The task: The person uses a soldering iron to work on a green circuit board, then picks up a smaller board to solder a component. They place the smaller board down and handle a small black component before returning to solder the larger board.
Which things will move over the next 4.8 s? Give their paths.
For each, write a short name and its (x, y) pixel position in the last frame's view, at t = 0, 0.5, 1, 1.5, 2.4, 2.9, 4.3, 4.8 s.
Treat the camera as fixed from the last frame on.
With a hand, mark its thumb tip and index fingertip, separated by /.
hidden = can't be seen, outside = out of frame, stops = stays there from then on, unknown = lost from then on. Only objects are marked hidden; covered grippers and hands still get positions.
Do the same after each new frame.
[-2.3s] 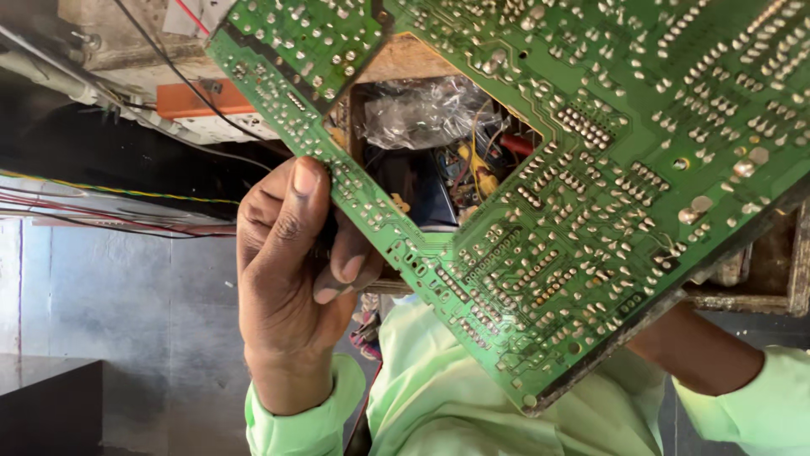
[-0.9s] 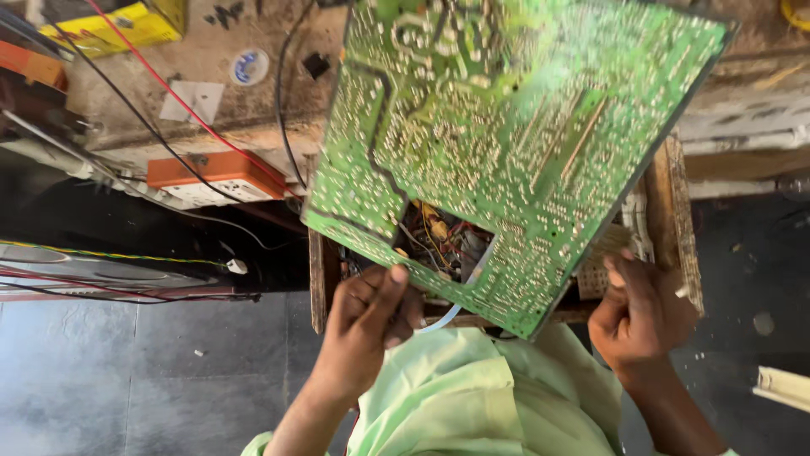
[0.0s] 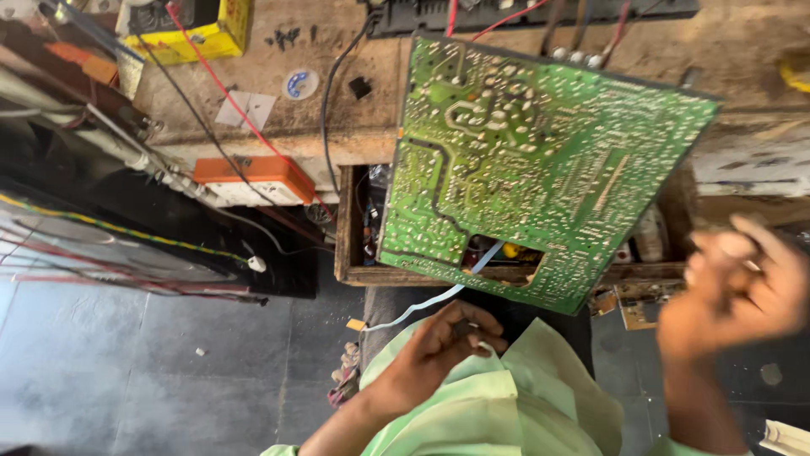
small black component: hidden (501, 330) (489, 330) (499, 332) (509, 341) (512, 350) (512, 352) (492, 339)
thin metal scraping tool: (749, 263) (530, 333) (530, 327) (519, 332) hidden hidden hidden (547, 319)
left hand: (477, 337)/(489, 327) (498, 342)/(508, 335) (491, 343)/(490, 319) (491, 347)/(488, 324) (506, 354)/(499, 334) (511, 360)/(507, 340) (516, 364)/(513, 343) (497, 353)/(478, 339)
right hand: (715, 242)/(720, 232) (513, 342)/(518, 325) (513, 338)/(514, 320) (521, 339)/(515, 324) (523, 340)/(523, 335) (522, 343)/(524, 337) (525, 343)/(526, 340) (552, 337)/(552, 323)

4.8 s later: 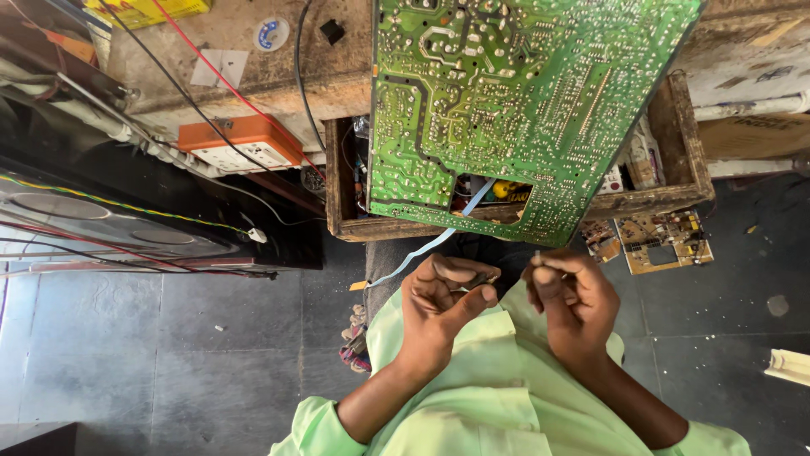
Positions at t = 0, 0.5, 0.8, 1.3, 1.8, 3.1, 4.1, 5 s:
small black component: (482, 282) (477, 269) (488, 271) (505, 288) (494, 286) (572, 176) stops
thin metal scraping tool: (537, 258) (523, 240) (538, 236) (602, 212) (663, 188) hidden hidden hidden
small round yellow flux tin: hidden hidden outside outside outside (622, 202) stops
left hand: (489, 294)/(469, 284) (473, 280)/(463, 271) (481, 280)/(485, 262) (498, 295)/(507, 286) (496, 296)/(491, 270) (575, 191)/(570, 166) (575, 201)/(570, 176) (572, 201)/(557, 180)
right hand: (542, 275)/(542, 263) (529, 271)/(524, 255) (554, 252)/(554, 236) (656, 180)/(652, 166) outside (611, 230)/(633, 164) (610, 236)/(631, 170) (606, 239)/(628, 171)

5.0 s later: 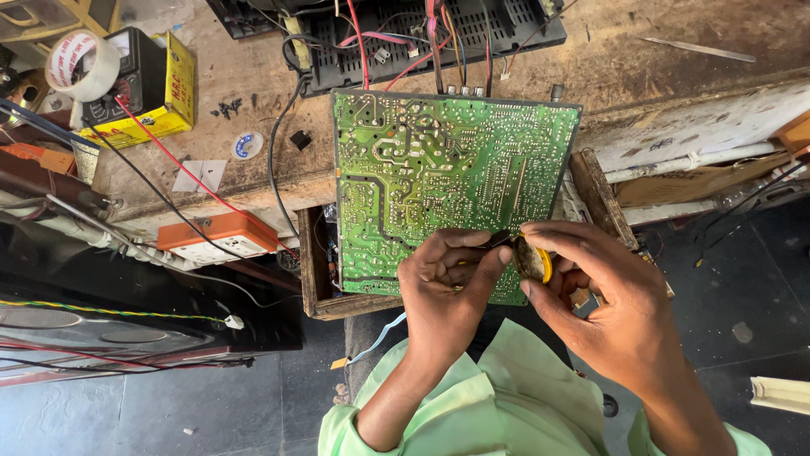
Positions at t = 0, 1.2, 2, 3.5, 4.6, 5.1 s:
left hand: (502, 255)/(488, 239) (501, 265)/(488, 249) (496, 263)/(482, 246) (486, 253)/(476, 247) (499, 264)/(484, 252) (499, 271)/(491, 259)

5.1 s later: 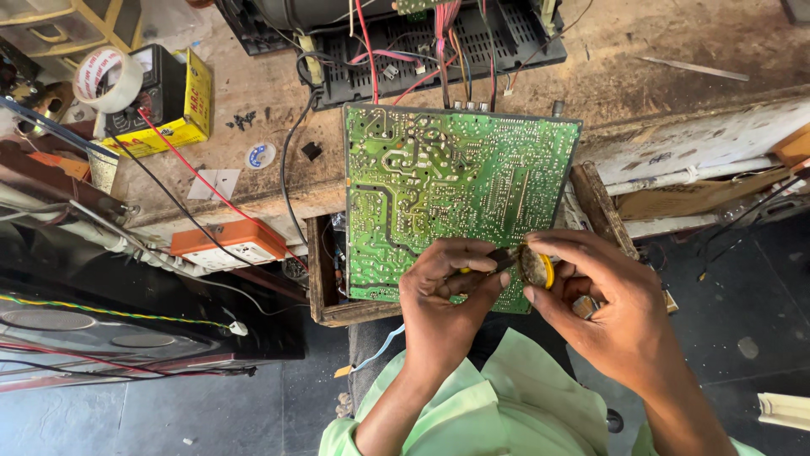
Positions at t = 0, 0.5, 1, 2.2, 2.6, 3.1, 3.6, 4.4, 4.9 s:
large green circuit board: (454, 205) (454, 205) (454, 205) (514, 153) (527, 158) stops
small black component: (502, 257) (427, 263) (327, 285) (460, 244) (481, 230) (487, 242) (496, 255) (495, 237) (498, 247)
small round yellow flux tin: (535, 269) (675, 130) (607, 100) hidden hidden hidden hidden hidden hidden
left hand: (503, 278)/(494, 266) (425, 279)/(415, 253) (328, 296)/(318, 284) (465, 286)/(449, 223) (488, 271)/(481, 202) (498, 280)/(487, 210) (481, 281)/(473, 233) (491, 269)/(480, 222) (493, 273)/(476, 235)
right hand: (532, 291)/(534, 240) (666, 161)/(698, 123) (609, 180)/(622, 163) (669, 262)/(642, 197) (687, 262)/(658, 191) (685, 263)/(659, 193) (680, 261)/(653, 197) (673, 267)/(646, 207) (671, 267)/(647, 204)

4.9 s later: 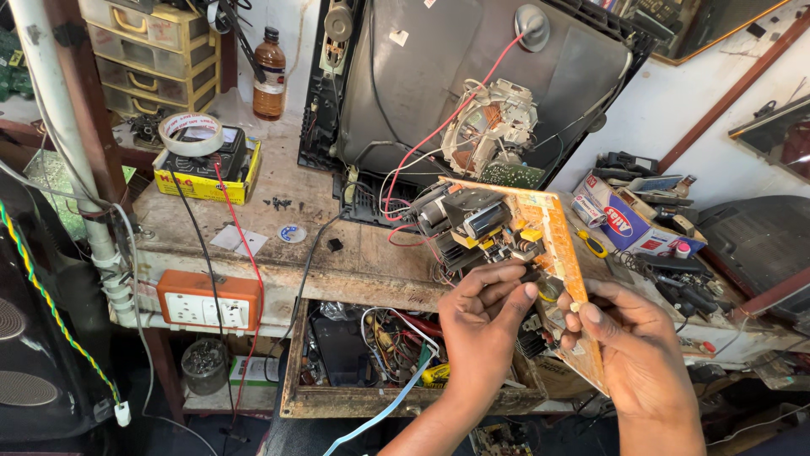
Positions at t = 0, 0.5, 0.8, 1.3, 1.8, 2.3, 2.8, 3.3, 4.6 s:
large green circuit board: (526, 256) (529, 254) (529, 254) (526, 254) (529, 251) (518, 252) (519, 254) (516, 255) (481, 273)
small black component: (533, 276) (531, 274) (530, 272) (529, 267) (515, 254) (500, 249) (501, 247) (500, 247) hidden
left hand: (530, 287)/(521, 272) (530, 288)/(520, 269) (530, 287)/(523, 268) (527, 280)/(519, 265) (511, 266)/(503, 253) (495, 261)/(491, 245) (497, 259)/(495, 243) (498, 260)/(492, 247) (410, 319)/(430, 316)
right hand: (590, 310)/(576, 289) (587, 309)/(574, 283) (587, 310)/(573, 284) (586, 309)/(573, 284) (581, 294)/(564, 266) (572, 284)/(548, 252) (574, 281)/(552, 252) (566, 284)/(546, 252) (449, 350)/(447, 322)

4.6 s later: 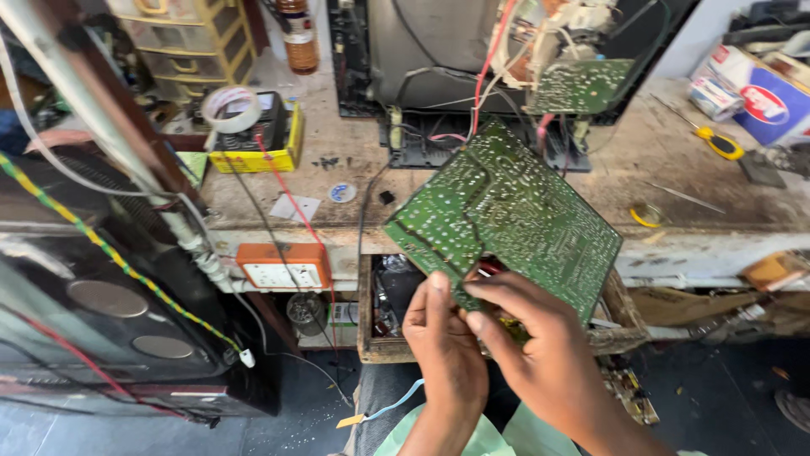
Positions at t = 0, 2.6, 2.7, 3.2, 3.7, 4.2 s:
large green circuit board: (513, 222) (471, 226) (463, 230) (446, 239) (440, 241) (436, 239)
black-handled soldering iron: hidden (593, 228) (548, 241) (485, 238) (477, 235) (469, 227)
left hand: (433, 281)/(456, 275) (390, 275)/(422, 256) (384, 277)/(415, 256) (380, 281)/(410, 265) stops
right hand: (472, 314)/(469, 283) (620, 196)/(624, 188) (562, 225)/(566, 212) (492, 234)/(506, 222) (476, 229)/(493, 238) (474, 212)/(486, 224)

